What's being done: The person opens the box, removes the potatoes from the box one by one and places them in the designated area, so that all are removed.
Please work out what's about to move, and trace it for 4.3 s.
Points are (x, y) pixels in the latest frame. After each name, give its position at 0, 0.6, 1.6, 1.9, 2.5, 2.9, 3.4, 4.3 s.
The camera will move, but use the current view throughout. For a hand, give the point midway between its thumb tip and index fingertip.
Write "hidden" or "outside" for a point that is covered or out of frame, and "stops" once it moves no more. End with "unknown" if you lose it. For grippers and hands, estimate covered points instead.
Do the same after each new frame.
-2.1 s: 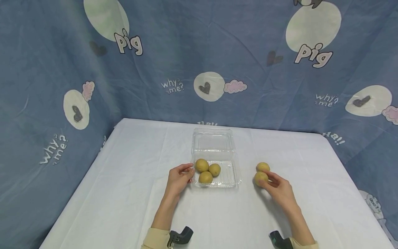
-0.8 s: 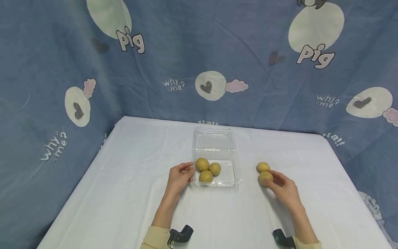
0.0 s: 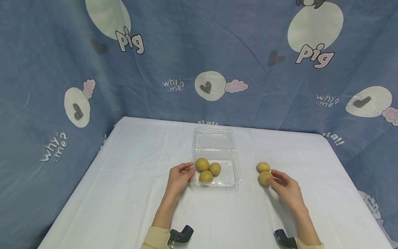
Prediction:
right hand: (263, 173) (266, 178) (251, 186) (245, 181) (233, 172) (224, 171) (214, 169) (211, 163)

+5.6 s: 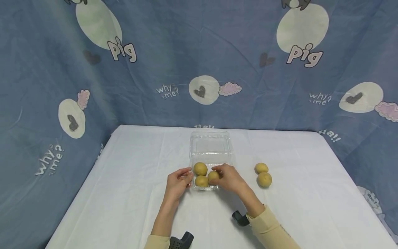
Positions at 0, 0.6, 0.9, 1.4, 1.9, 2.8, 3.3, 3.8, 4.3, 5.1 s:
yellow potato: (214, 178) (214, 178) (214, 176) (217, 173) (220, 172) (226, 173) (231, 173) (233, 175) (236, 177) (244, 182)
right hand: (205, 175) (204, 176) (205, 173) (208, 170) (212, 169) (218, 171) (222, 171) (224, 173) (228, 175) (235, 179)

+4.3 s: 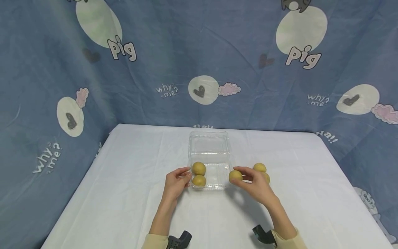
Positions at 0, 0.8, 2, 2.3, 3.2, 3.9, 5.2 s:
yellow potato: (235, 177) (242, 182) (256, 187) (258, 188) (262, 193) (265, 193) (267, 193)
right hand: (227, 174) (233, 179) (248, 183) (250, 184) (255, 188) (257, 188) (266, 196)

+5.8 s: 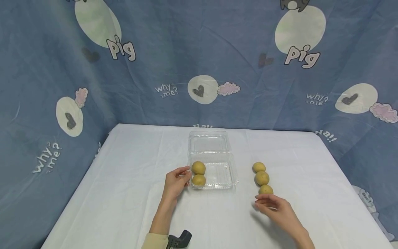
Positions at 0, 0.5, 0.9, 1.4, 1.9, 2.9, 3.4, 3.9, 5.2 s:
right hand: (249, 201) (238, 200) (231, 194) (223, 182) (219, 174) (209, 167) (202, 166) (197, 166) (194, 164)

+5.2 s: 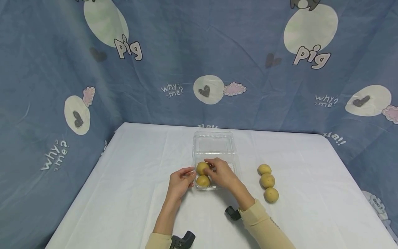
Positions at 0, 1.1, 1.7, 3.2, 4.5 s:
yellow potato: (203, 168) (205, 168) (207, 166) (215, 171) (224, 178)
right hand: (198, 164) (197, 166) (200, 164) (208, 169) (217, 176)

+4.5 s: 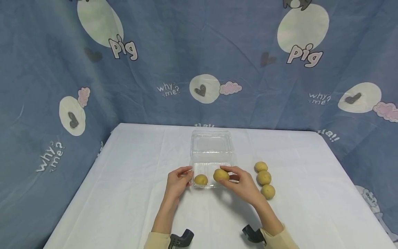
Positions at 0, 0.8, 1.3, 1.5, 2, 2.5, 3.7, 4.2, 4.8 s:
yellow potato: (221, 176) (225, 179) (227, 181) (228, 182) (231, 184) (233, 190) (239, 199) (244, 201) (250, 204)
right hand: (214, 174) (218, 177) (220, 178) (221, 180) (224, 183) (226, 188) (232, 196) (237, 199) (243, 202)

